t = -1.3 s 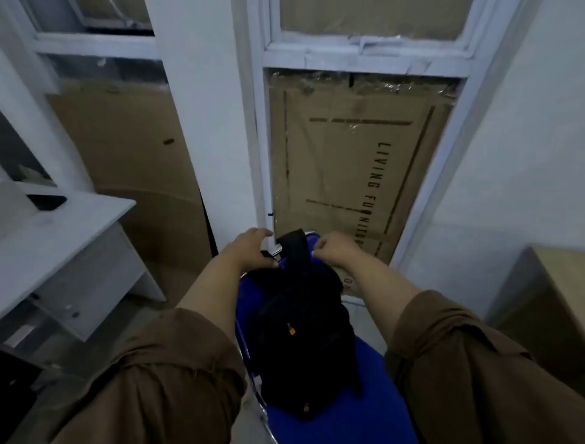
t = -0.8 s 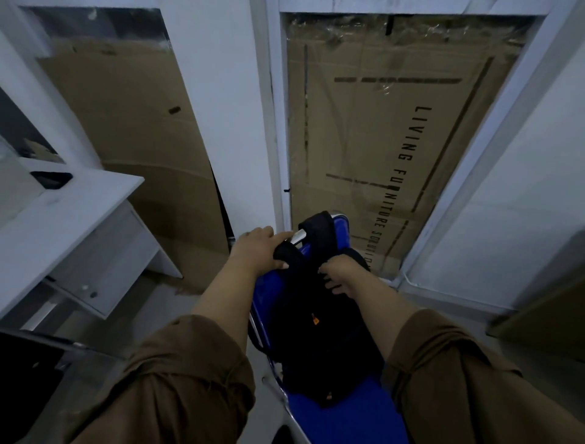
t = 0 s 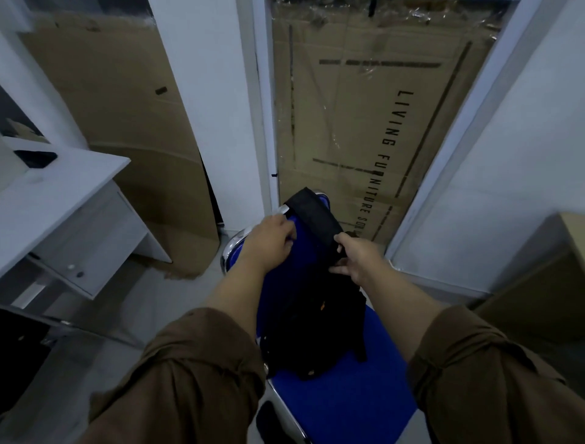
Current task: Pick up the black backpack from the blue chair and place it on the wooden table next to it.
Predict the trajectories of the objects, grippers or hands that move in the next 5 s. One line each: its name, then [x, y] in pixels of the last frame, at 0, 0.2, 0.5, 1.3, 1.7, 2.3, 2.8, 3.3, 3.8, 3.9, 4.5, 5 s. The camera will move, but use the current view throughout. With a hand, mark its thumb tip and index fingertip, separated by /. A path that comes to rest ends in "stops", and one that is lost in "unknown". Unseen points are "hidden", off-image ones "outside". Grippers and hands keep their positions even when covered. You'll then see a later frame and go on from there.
black backpack: [315, 316] [320, 318] [322, 314] [355, 306] [396, 304] [479, 383] outside hidden hidden hidden hidden outside
left hand: [287, 240]/[290, 236] [290, 220]/[300, 193] [303, 195]/[314, 180] [373, 242]/[386, 238] [403, 247]/[391, 233] [582, 303]/[578, 292] unknown
right hand: [330, 241]/[335, 247] [333, 246]/[335, 250] [341, 234]/[343, 237] [406, 232]/[406, 237] [475, 194]/[466, 199] outside unknown

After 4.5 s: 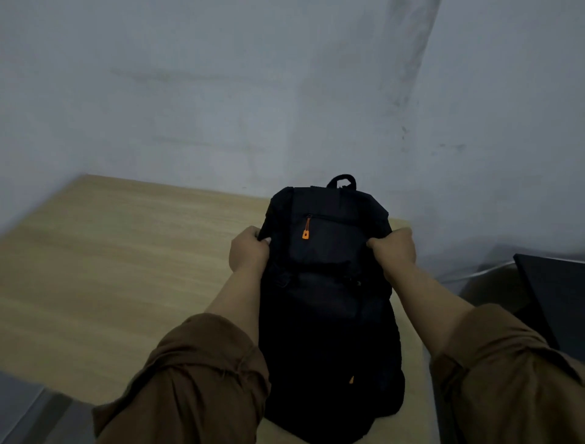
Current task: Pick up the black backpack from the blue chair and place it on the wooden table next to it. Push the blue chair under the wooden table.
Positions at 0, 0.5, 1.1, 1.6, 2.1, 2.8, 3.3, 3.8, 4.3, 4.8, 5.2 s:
black backpack: [329, 311] [336, 299] [314, 297] stops
left hand: [266, 237]/[264, 239] [285, 229]/[283, 231] [262, 265]/[270, 263] outside unknown
right hand: [371, 243]/[390, 237] [373, 233]/[378, 240] [320, 256]/[313, 248] outside unknown

